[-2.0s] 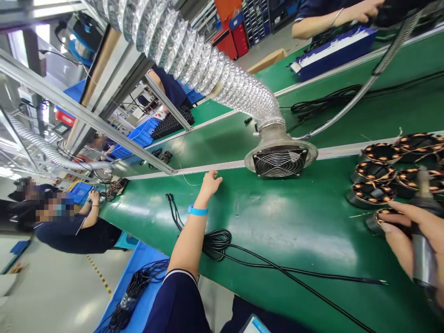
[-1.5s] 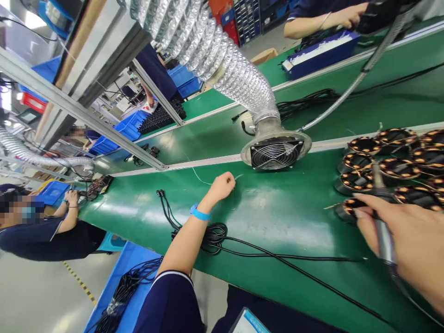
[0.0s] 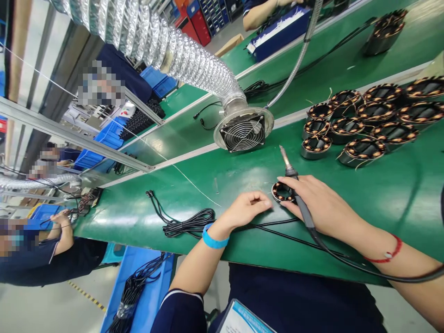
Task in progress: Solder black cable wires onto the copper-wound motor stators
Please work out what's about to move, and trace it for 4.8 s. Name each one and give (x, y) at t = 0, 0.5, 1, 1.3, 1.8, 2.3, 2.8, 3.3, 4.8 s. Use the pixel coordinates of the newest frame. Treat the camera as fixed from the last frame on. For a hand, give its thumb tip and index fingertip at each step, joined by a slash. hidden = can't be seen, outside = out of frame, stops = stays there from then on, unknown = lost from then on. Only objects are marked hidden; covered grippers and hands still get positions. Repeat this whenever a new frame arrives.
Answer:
soldering iron: (298, 192) (316, 189) (325, 187) (329, 185) (316, 196) (305, 194) (300, 198) (325, 198) (316, 202)
thin silver solder wire: (191, 183) (172, 181) (153, 178) (193, 178) (195, 168) (191, 165) (202, 162) (196, 168) (212, 170)
bundled black cable: (191, 224) (186, 224) (180, 207) (178, 203) (180, 190) (179, 186) (179, 188) (184, 193) (206, 185)
copper-wound motor stator: (283, 192) (294, 183) (287, 181) stops
left hand: (276, 199)/(270, 205) (210, 227)/(217, 209) (174, 213)/(177, 201) (249, 228)/(252, 222) (264, 208)/(262, 210) (258, 195)/(262, 204) (278, 205)/(272, 224) (269, 179)/(267, 182) (271, 178)/(269, 181)
right hand: (282, 198)/(276, 182) (295, 188)/(289, 169) (299, 184)/(300, 164) (303, 182)/(302, 162) (290, 198)/(287, 177) (277, 191)/(275, 175) (272, 199)/(273, 180) (300, 188)/(295, 174) (299, 197)/(293, 179)

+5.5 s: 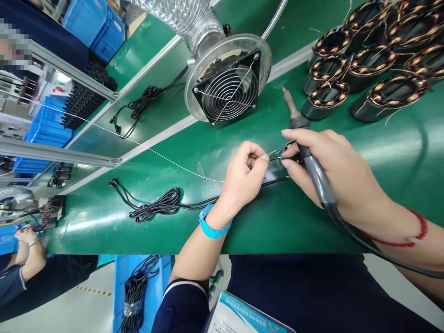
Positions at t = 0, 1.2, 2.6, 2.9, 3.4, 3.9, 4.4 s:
soldering iron: (311, 159) (318, 156) (369, 195) (362, 194) (353, 173) (327, 163) (318, 163)
thin silver solder wire: (173, 164) (174, 163) (184, 167) stops
bundled black cable: (160, 204) (158, 207) (169, 204) (171, 203) (171, 203) (167, 204) (166, 205)
copper-wound motor stator: (291, 154) (293, 159) (300, 153) (300, 153) (297, 154) stops
left hand: (267, 155)/(264, 159) (270, 157)/(269, 161) (270, 155)/(270, 158) (271, 154)/(271, 157) (271, 153)/(271, 157) (271, 154)/(272, 158) (276, 159)/(280, 162)
right hand: (288, 159)/(278, 133) (288, 155)/(277, 129) (326, 187)/(328, 179) (325, 190)/(322, 178) (316, 169)/(307, 144) (297, 158)/(293, 131) (292, 161)/(285, 137)

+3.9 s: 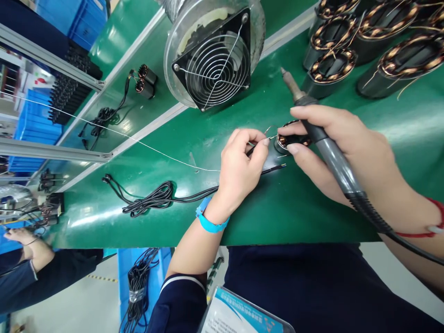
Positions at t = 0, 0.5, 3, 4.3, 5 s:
soldering iron: (326, 146) (315, 147) (359, 185) (314, 149) (314, 141)
thin silver solder wire: (170, 157) (167, 157) (174, 159) (160, 167) (167, 159)
copper-wound motor stator: (291, 138) (291, 137) (296, 138) (289, 151) (284, 145)
left hand: (265, 140)/(265, 145) (269, 146)/(273, 148) (269, 152)/(270, 157) (264, 147)/(256, 154) (266, 143)/(271, 154)
right hand: (292, 143)/(287, 111) (287, 146)/(278, 118) (322, 191)/(323, 185) (282, 155)/(269, 126) (285, 136)/(272, 116)

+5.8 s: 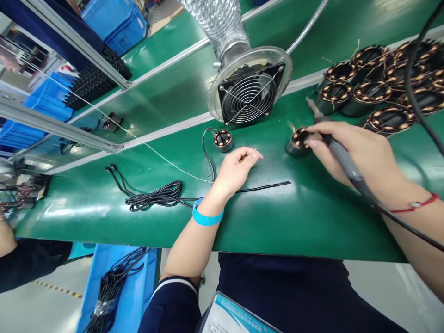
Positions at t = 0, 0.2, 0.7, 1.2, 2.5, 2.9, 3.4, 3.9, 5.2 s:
soldering iron: (336, 148) (339, 159) (311, 171) (311, 167) (355, 171) (342, 168) (334, 173) (365, 167) (350, 184)
thin silver solder wire: (170, 164) (168, 159) (176, 153) (182, 150) (180, 151) (184, 146) (186, 150) (189, 149) (197, 146)
copper-wound motor stator: (300, 142) (290, 174) (288, 173) (289, 173) (298, 160) stops
left hand: (259, 152)/(262, 159) (251, 152)/(252, 157) (268, 170)/(264, 176) (285, 173)/(267, 178) (286, 183)/(271, 185) (298, 177)/(273, 172) (301, 174)/(279, 182) (276, 156)/(276, 161) (276, 154)/(276, 159)
right hand: (309, 141)/(304, 132) (307, 152)/(298, 139) (289, 181)/(280, 160) (285, 180)/(283, 159) (312, 172)/(318, 139) (294, 170)/(305, 142) (286, 177)/(299, 148) (327, 167)/(341, 145) (321, 184)/(326, 177)

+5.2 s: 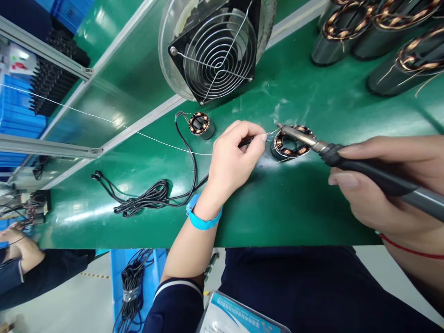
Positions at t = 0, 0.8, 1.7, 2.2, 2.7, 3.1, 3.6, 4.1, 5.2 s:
soldering iron: (364, 168) (367, 169) (321, 137) (311, 140) (316, 144) (307, 130) (383, 184) (366, 185) (328, 145)
thin silver solder wire: (163, 142) (164, 144) (162, 144) (154, 151) (161, 146) stops
bundled black cable: (146, 198) (147, 198) (145, 199) (140, 202) (137, 204) (140, 203) stops
copper-wound motor stator: (292, 143) (292, 143) (290, 142) (284, 144) (282, 146) (282, 143) (292, 143) stops
left hand: (263, 135)/(263, 142) (263, 134)/(265, 142) (260, 134)/(265, 142) (258, 140)/(259, 146) (262, 147)/(264, 153) (256, 145)/(259, 147) (256, 143)/(258, 149) (257, 139)/(258, 147) (254, 141)/(258, 148)
right hand: (322, 171)/(329, 161) (320, 169)/(330, 157) (279, 152)/(285, 104) (278, 146)/(276, 112) (279, 147)/(280, 105) (277, 136)/(277, 102) (332, 178)/(332, 157) (320, 177)/(314, 164) (291, 140)/(285, 105)

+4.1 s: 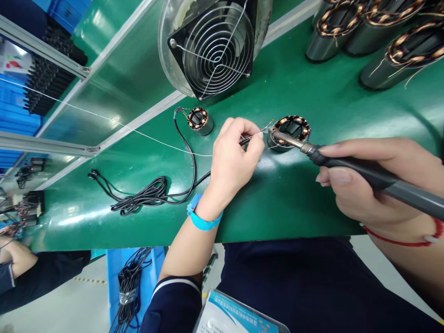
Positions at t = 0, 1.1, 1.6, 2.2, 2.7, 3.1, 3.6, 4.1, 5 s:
soldering iron: (361, 169) (324, 133) (306, 145) (314, 146) (305, 132) (364, 171) (351, 185) (353, 176) (304, 131)
thin silver solder wire: (163, 143) (161, 142) (157, 147) (155, 141) (158, 145) (161, 146) (164, 151) (164, 150) (147, 151)
copper-wound motor stator: (289, 133) (286, 135) (281, 136) (280, 138) (281, 135) (286, 136) (286, 136) (286, 136) (281, 136)
left hand: (256, 132)/(256, 140) (252, 134)/(257, 140) (259, 138)/(263, 143) (256, 142)/(262, 147) (256, 142)/(259, 145) (256, 148)/(260, 153) (254, 147)/(258, 150) (255, 147)/(259, 149) (257, 144)/(252, 150)
right hand: (317, 165)/(311, 152) (289, 131)/(282, 96) (277, 140)/(272, 109) (282, 139)/(271, 110) (278, 132)/(273, 101) (311, 166)/(318, 138) (315, 182)/(307, 175) (306, 170)/(301, 152) (278, 142)/(268, 104)

